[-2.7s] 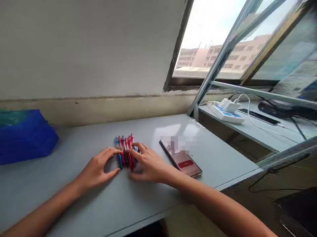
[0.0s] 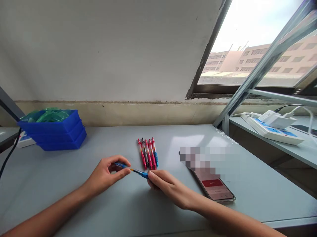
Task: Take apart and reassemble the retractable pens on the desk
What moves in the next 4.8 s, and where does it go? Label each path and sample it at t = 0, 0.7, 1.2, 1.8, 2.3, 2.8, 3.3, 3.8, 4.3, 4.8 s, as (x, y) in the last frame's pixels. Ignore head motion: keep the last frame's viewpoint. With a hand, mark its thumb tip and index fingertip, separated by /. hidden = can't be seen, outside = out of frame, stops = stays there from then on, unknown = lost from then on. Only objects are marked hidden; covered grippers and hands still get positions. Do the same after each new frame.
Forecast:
blue retractable pen: (133, 170) (135, 169) (134, 167) (134, 170) (133, 167) (136, 169) (136, 169) (137, 168) (138, 167) (137, 164)
left hand: (132, 169)/(130, 168) (128, 160)/(132, 163) (126, 159)/(130, 162) (126, 158)/(129, 161) (113, 146)/(116, 151) (124, 157)/(128, 161) (129, 163)/(133, 164) (129, 163)/(132, 163) (128, 162)/(132, 162) (127, 159)/(129, 160)
right hand: (148, 172)/(155, 193) (149, 168)/(145, 189) (146, 175)/(145, 180) (145, 184)/(151, 183) (148, 185)/(153, 180) (147, 183)/(153, 179) (149, 168)/(149, 184) (150, 171)/(149, 180) (149, 174)/(151, 174) (146, 172)/(153, 178)

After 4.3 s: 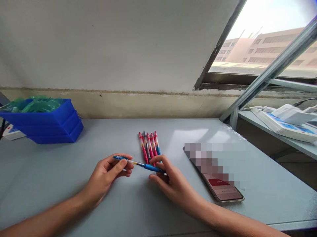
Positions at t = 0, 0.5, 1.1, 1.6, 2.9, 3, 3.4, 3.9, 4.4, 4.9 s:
blue retractable pen: (139, 165) (139, 162) (137, 164) (137, 165) (128, 173) (128, 171) (129, 176) (126, 162) (135, 147) (135, 147)
left hand: (129, 160)/(133, 160) (127, 158)/(130, 158) (125, 158)/(129, 159) (128, 162)/(132, 158) (131, 155)/(124, 143) (130, 151)/(125, 143) (133, 156)/(127, 148) (128, 146)/(123, 137) (136, 138)/(133, 130) (133, 164)/(132, 154)
right hand: (151, 173)/(154, 172) (149, 172)/(157, 177) (148, 176)/(161, 180) (150, 171)/(154, 191) (149, 178)/(151, 188) (148, 177)/(151, 188) (148, 176)/(150, 188) (151, 175)/(149, 181) (150, 169)/(139, 166) (152, 171)/(142, 173)

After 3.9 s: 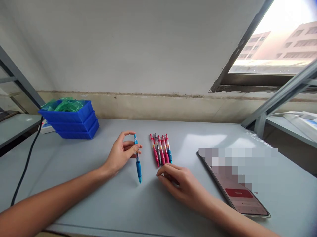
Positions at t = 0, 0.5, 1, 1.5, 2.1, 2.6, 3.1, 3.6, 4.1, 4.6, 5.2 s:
blue retractable pen: (138, 160) (147, 147) stops
red retractable pen: (155, 150) (155, 150) (159, 151) (159, 157) (144, 164) (147, 169) (146, 170) (146, 170) (146, 170) (146, 170) (146, 164)
left hand: (141, 144)/(136, 136) (148, 138)/(145, 130) (145, 162)/(144, 152) (146, 164)/(144, 157) (137, 152)/(139, 157) (140, 161)/(139, 169) (138, 161)/(139, 166) (139, 160)/(139, 167) (139, 159)/(139, 165) (137, 160)/(138, 167) (125, 145)/(126, 153)
right hand: (162, 175)/(159, 180) (162, 169)/(151, 165) (164, 171)/(153, 171) (194, 167)/(195, 168) (160, 181)/(153, 171) (158, 184)/(156, 186) (159, 171)/(160, 187) (159, 176)/(160, 190) (160, 173)/(157, 188) (159, 188)/(167, 187) (162, 186)/(170, 184)

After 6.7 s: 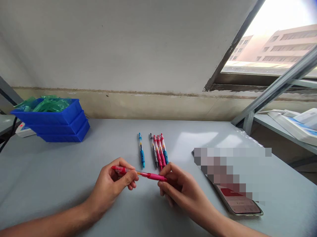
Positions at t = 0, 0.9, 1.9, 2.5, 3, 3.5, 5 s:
red retractable pen: (142, 174) (141, 176) (133, 164) (133, 179) (132, 178) (132, 175) (139, 149)
left hand: (139, 170)/(134, 174) (137, 169)/(135, 173) (131, 158)/(133, 159) (138, 161)/(133, 148) (136, 159)/(129, 147) (134, 157)/(126, 145) (137, 139)/(134, 132)
right hand: (156, 182)/(161, 181) (156, 189)/(164, 197) (158, 178)/(154, 191) stops

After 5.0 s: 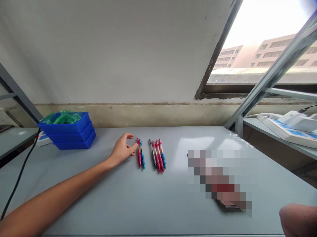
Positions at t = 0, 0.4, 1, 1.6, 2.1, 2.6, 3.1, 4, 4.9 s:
black retractable pen: (153, 154) (153, 154) (153, 154) (152, 152) (155, 163) (140, 167) (138, 168) (141, 172) (139, 169)
left hand: (137, 144)/(135, 138) (136, 158)/(136, 150) (139, 174)/(142, 166) (141, 184)/(148, 178) (144, 168)/(147, 174) (137, 159)/(137, 159) (136, 159)/(134, 162) stops

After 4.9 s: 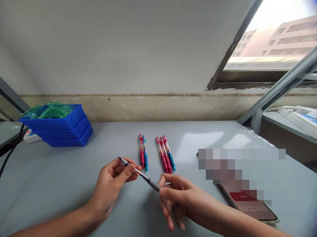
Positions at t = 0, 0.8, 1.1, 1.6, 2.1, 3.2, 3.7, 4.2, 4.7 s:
black retractable pen: (142, 176) (141, 171) (141, 172) (143, 176) (149, 178) (147, 178) (146, 177) (145, 176) (138, 168)
left hand: (138, 163)/(134, 165) (118, 146)/(119, 153) (123, 151)/(123, 157) (141, 166)/(138, 168) (143, 171)/(139, 173) (144, 173)/(139, 175) (144, 171)/(140, 172) (142, 169)/(140, 171) (135, 155)/(135, 143)
right hand: (157, 190)/(162, 191) (162, 198)/(167, 189) (162, 197)/(166, 189) (156, 190)/(164, 191) (160, 189)/(165, 189) (161, 184)/(166, 196) (160, 179)/(160, 195) (159, 187)/(166, 202) (158, 179)/(151, 183)

